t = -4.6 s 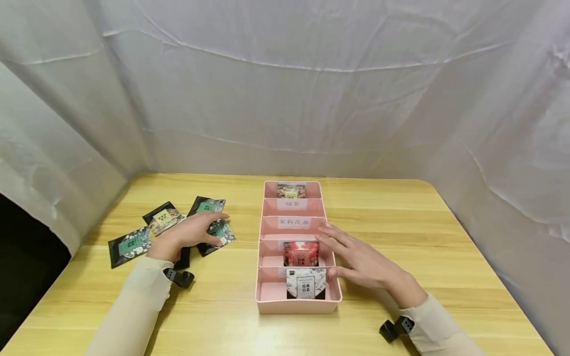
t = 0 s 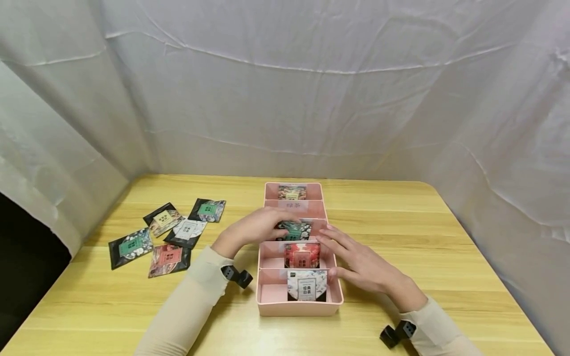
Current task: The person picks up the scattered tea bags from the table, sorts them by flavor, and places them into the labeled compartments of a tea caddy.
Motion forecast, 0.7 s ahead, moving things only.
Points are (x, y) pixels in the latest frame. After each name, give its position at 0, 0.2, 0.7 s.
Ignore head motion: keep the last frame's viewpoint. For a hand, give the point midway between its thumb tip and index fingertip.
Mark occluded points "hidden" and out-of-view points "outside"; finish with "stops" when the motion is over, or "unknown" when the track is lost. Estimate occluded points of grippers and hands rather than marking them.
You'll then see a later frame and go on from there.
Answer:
left hand: (297, 228) (294, 224) (271, 206)

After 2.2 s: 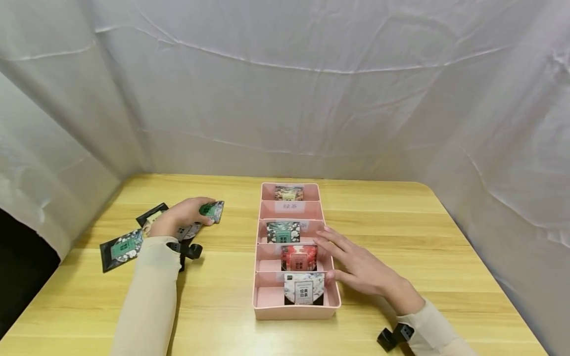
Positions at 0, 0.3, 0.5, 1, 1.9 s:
green floral tea bag: (208, 211) (212, 214) (215, 214) (215, 215) (229, 199)
left hand: (217, 210) (223, 212) (225, 212) (223, 206) (233, 182)

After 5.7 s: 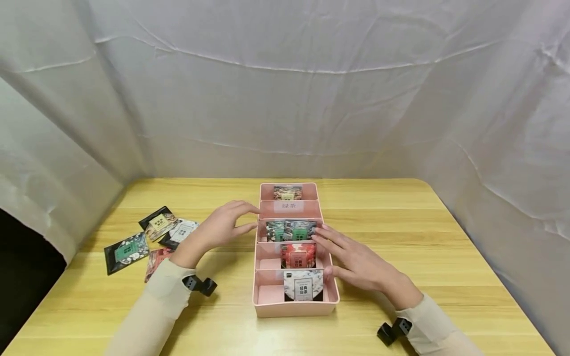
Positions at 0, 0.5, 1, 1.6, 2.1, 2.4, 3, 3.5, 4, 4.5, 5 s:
white tea bag: (181, 233) (181, 233) (181, 233) (183, 232) (185, 233) (187, 233) (191, 235) (195, 233) (202, 227) (219, 225) (240, 238)
left hand: (261, 219) (233, 226) (208, 229) (193, 229) (195, 229) (195, 230) (198, 228) (202, 221) (209, 217) (224, 214) (243, 227)
right hand: (320, 252) (320, 255) (326, 270) stops

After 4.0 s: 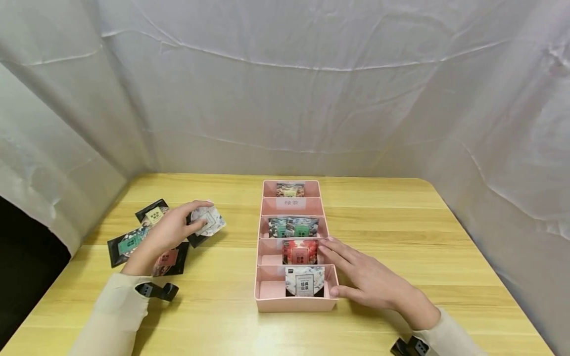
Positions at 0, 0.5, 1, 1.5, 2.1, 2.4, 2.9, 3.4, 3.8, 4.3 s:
white tea bag: (206, 222) (222, 220) (243, 233) (265, 255) (279, 266) (283, 272) (285, 278) (283, 286) stops
left hand: (212, 213) (227, 209) (246, 223) (269, 240) (280, 255) (285, 260) (284, 265) (274, 254) (248, 244) (216, 244)

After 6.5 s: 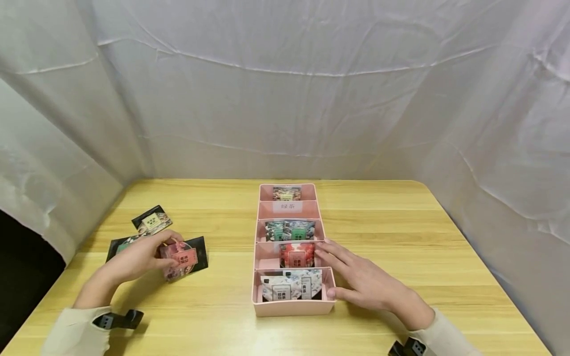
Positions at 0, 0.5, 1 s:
red tea bag: (184, 258) (194, 253) (214, 239)
left hand: (182, 252) (193, 245) (211, 228)

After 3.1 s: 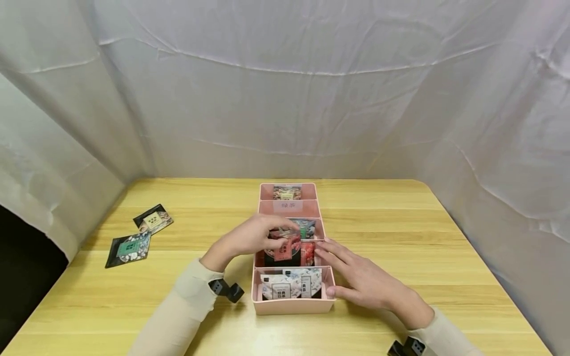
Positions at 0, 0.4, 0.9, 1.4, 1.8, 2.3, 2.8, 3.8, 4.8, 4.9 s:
yellow tea bag: (153, 220) (153, 220) (153, 220) (153, 220) (153, 220) (153, 220) (155, 220) (159, 220) (162, 222) (166, 218)
left hand: (295, 236) (297, 243) (294, 241) (270, 218) (247, 204) (216, 204) (187, 212) (171, 219) (176, 213) (176, 209)

